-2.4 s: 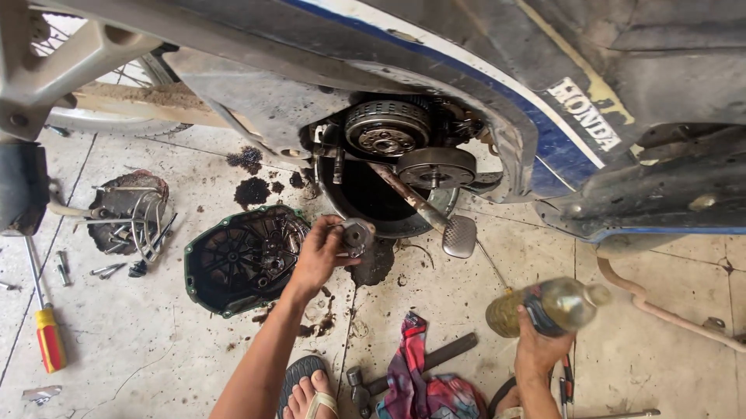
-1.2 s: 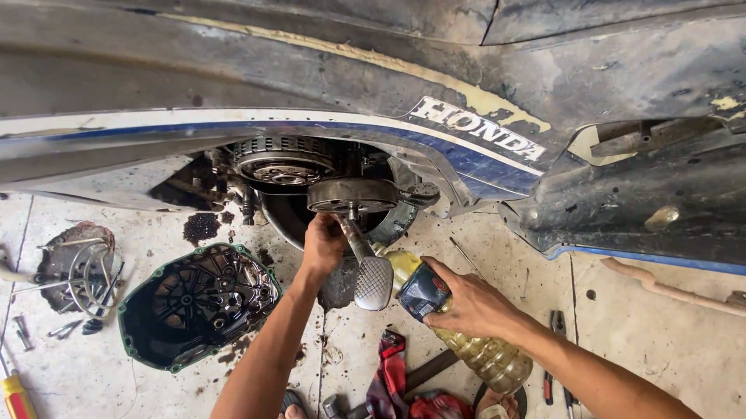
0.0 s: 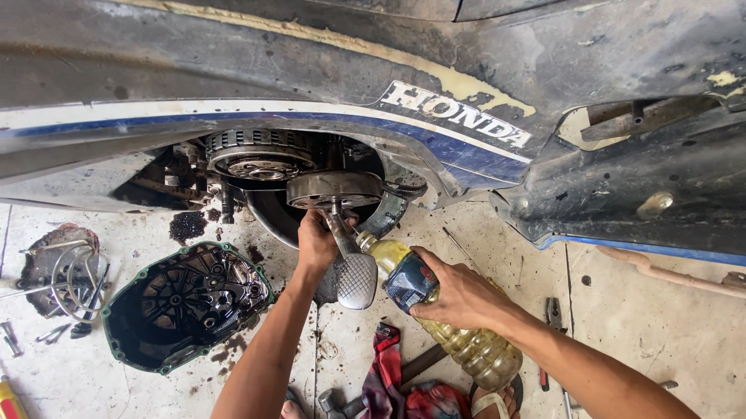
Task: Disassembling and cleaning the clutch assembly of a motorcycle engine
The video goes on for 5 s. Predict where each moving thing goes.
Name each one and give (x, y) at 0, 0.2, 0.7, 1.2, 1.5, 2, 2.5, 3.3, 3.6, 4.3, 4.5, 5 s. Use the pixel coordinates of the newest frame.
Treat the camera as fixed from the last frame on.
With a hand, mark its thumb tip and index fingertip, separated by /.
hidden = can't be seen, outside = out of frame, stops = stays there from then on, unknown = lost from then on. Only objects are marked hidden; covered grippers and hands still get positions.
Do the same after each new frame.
left hand: (357, 223)/(339, 217) (354, 222)/(340, 217) (354, 218)/(344, 218) (353, 213)/(347, 224) (347, 216)/(345, 229) (364, 213)/(351, 211) (350, 212)/(344, 222) (346, 228)/(341, 225) (352, 226)/(342, 218) (336, 212)/(323, 213) (345, 211)/(336, 211) (348, 215)/(341, 223)

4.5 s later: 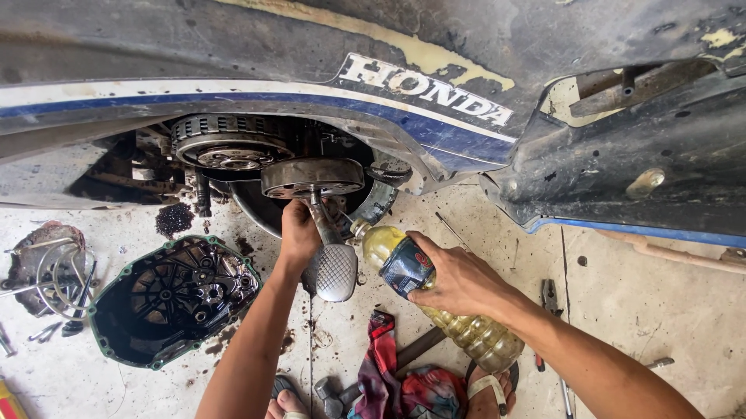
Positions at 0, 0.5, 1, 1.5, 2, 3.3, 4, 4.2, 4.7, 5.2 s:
left hand: (337, 201)/(328, 201) (340, 205)/(333, 214) (339, 208)/(332, 212) (331, 203)/(335, 214) (339, 206)/(334, 210) (343, 208)/(330, 205) (347, 215)/(331, 211) (345, 207)/(335, 212) (335, 205)/(334, 207) (335, 204)/(341, 215)

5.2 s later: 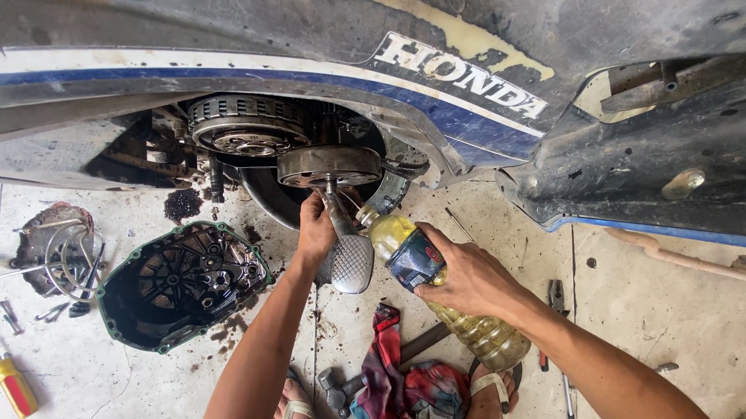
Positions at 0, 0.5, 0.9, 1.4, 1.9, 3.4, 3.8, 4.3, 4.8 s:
plastic bottle of yellowish liquid: (446, 291) (447, 293) (447, 293) (447, 291) (453, 293) (445, 279) (490, 260) (528, 262) (533, 249)
small triangular metal cover plate: (348, 203) (349, 201) (348, 201) (346, 201) (345, 201) hidden hidden (420, 270) (425, 277)
left hand: (345, 194)/(351, 207) (349, 193)/(344, 205) (352, 206)/(345, 211) (357, 201)/(347, 202) (356, 203)/(342, 194) (319, 202)/(320, 198) (317, 206)/(320, 194) (410, 283)/(419, 276) (335, 279)/(339, 266)
right hand: (424, 287)/(427, 225) (423, 289)/(426, 228) (426, 289)/(426, 226) (425, 285)/(427, 223) (429, 288)/(430, 227) (435, 296)/(436, 239) (471, 280)/(507, 235) (509, 280)/(537, 260) (501, 303)/(531, 276)

